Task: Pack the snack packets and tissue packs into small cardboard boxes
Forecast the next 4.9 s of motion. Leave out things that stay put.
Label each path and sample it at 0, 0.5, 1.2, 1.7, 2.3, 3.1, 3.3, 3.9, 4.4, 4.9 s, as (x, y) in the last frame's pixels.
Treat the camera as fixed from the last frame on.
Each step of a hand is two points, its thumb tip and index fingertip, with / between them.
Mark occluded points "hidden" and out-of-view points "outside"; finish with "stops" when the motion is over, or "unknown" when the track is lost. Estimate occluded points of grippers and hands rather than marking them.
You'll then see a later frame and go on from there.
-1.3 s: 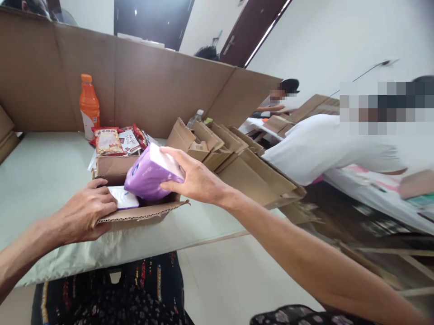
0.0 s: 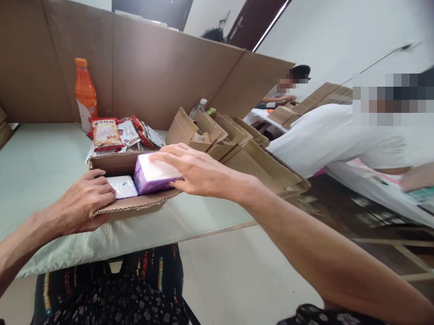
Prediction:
purple tissue pack: (156, 172) (155, 177) (153, 183) (153, 183) (153, 183) (153, 183) (153, 183) hidden hidden hidden
small taped cardboard box: (132, 190) (136, 189) (139, 183) (136, 183) (135, 186) (138, 186) (133, 185) (138, 189) (52, 198) outside
left hand: (111, 208)/(114, 210) (109, 212)/(117, 203) (99, 205)/(98, 180) (102, 209)/(110, 199) (100, 199)/(99, 179) (103, 206)/(107, 202) (100, 197)/(92, 173) (108, 216)/(114, 187) (15, 235)/(13, 213) outside

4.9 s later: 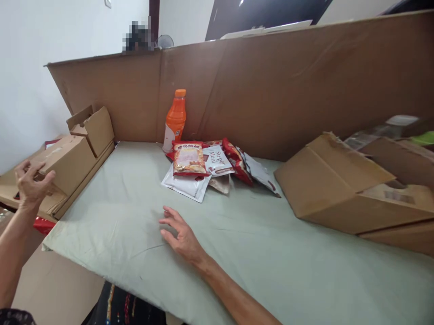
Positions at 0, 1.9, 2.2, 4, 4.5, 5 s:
small taped cardboard box: (62, 166) (92, 154) stops
small taped cardboard box: (336, 188) (216, 259) (208, 246) hidden hidden (201, 226)
red snack packet: (237, 162) (237, 162) (237, 162) (237, 162) (338, 263) hidden
left hand: (55, 167)/(41, 164) (182, 274)/(203, 237) (163, 264)/(189, 259) unknown
right hand: (161, 231)/(156, 224) outside (307, 309)/(295, 298) (369, 276)/(373, 251) (349, 268)/(334, 257) unknown

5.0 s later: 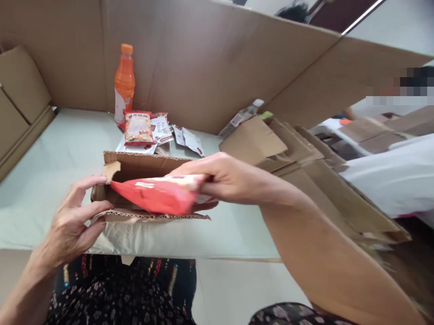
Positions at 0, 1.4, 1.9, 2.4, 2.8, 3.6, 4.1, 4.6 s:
small taped cardboard box: (146, 188) (136, 196) (142, 194) (144, 195) (145, 196) hidden hidden (147, 206)
white Super Meal pouch: (192, 142) (220, 130) (195, 176) (138, 187) (132, 188) (132, 195) stops
white Super Meal pouch: (178, 135) (178, 135) (178, 135) (178, 135) (178, 135) (182, 129) (202, 140) (185, 175)

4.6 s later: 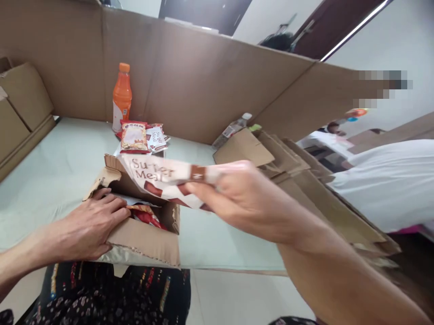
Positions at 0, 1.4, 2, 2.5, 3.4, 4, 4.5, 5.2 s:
small taped cardboard box: (139, 212) (133, 203) (141, 200) (139, 203) (72, 173) (88, 164) (62, 121) hidden
white Super Meal pouch: (170, 181) (140, 196) hidden hidden hidden hidden hidden hidden
left hand: (106, 234)/(125, 225) (79, 218)/(85, 186) (103, 187)/(98, 165) (103, 203)/(115, 182) (37, 179)/(35, 171) (72, 196)/(71, 184) (58, 136)/(51, 126) (94, 180)/(96, 167)
right hand: (184, 182)/(183, 199) (184, 194)/(170, 191) (184, 190)/(176, 172) (169, 246)/(166, 201) (119, 180)/(115, 170) (124, 193)/(119, 191) (123, 195)/(118, 192) (117, 187)/(115, 183)

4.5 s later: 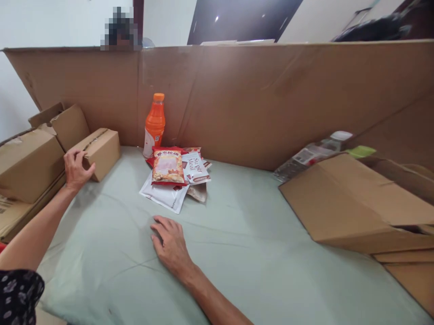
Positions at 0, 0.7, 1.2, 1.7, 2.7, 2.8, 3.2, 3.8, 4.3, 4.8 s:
small taped cardboard box: (96, 153) hidden hidden hidden (96, 143) stops
cardboard box with notched flaps: (414, 284) (414, 284) (414, 284) outside (206, 281) (203, 276) (209, 277) (211, 275) (210, 269) (204, 299)
left hand: (92, 164)/(87, 155) (123, 211)/(126, 196) (166, 275)/(179, 253) outside/(225, 307) outside outside (164, 319)/outside (152, 299)/(160, 305) outside/(189, 295) (145, 316)/(185, 281)
right hand: (155, 235)/(149, 229) (148, 223)/(146, 217) outside unknown

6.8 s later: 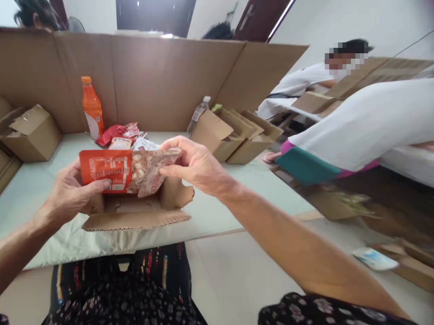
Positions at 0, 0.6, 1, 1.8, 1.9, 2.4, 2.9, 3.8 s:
cardboard box with notched flaps: (136, 203) (133, 195) (134, 201) (140, 198) (141, 199) (139, 200) (140, 204) (139, 196)
orange nut pouch: (128, 172) (143, 207) (148, 208) (150, 206) (150, 208) (142, 212) (150, 212) (146, 207)
white Super Meal pouch: (145, 145) (145, 145) (145, 145) (210, 102) (212, 108) (141, 199) (137, 200) (130, 191)
left hand: (116, 180)/(108, 166) (136, 235)/(134, 214) (117, 251)/(136, 221) (122, 242)/(131, 223) (122, 240)/(130, 224) (121, 242)/(126, 222) (132, 252)/(129, 224) (126, 212)/(129, 214)
right hand: (156, 173)/(159, 162) (163, 205)/(164, 212) (162, 150)/(162, 152) (167, 168)/(165, 167) (172, 169)/(169, 167) (155, 197)/(141, 203) (144, 144)/(146, 145) (128, 166)/(132, 165)

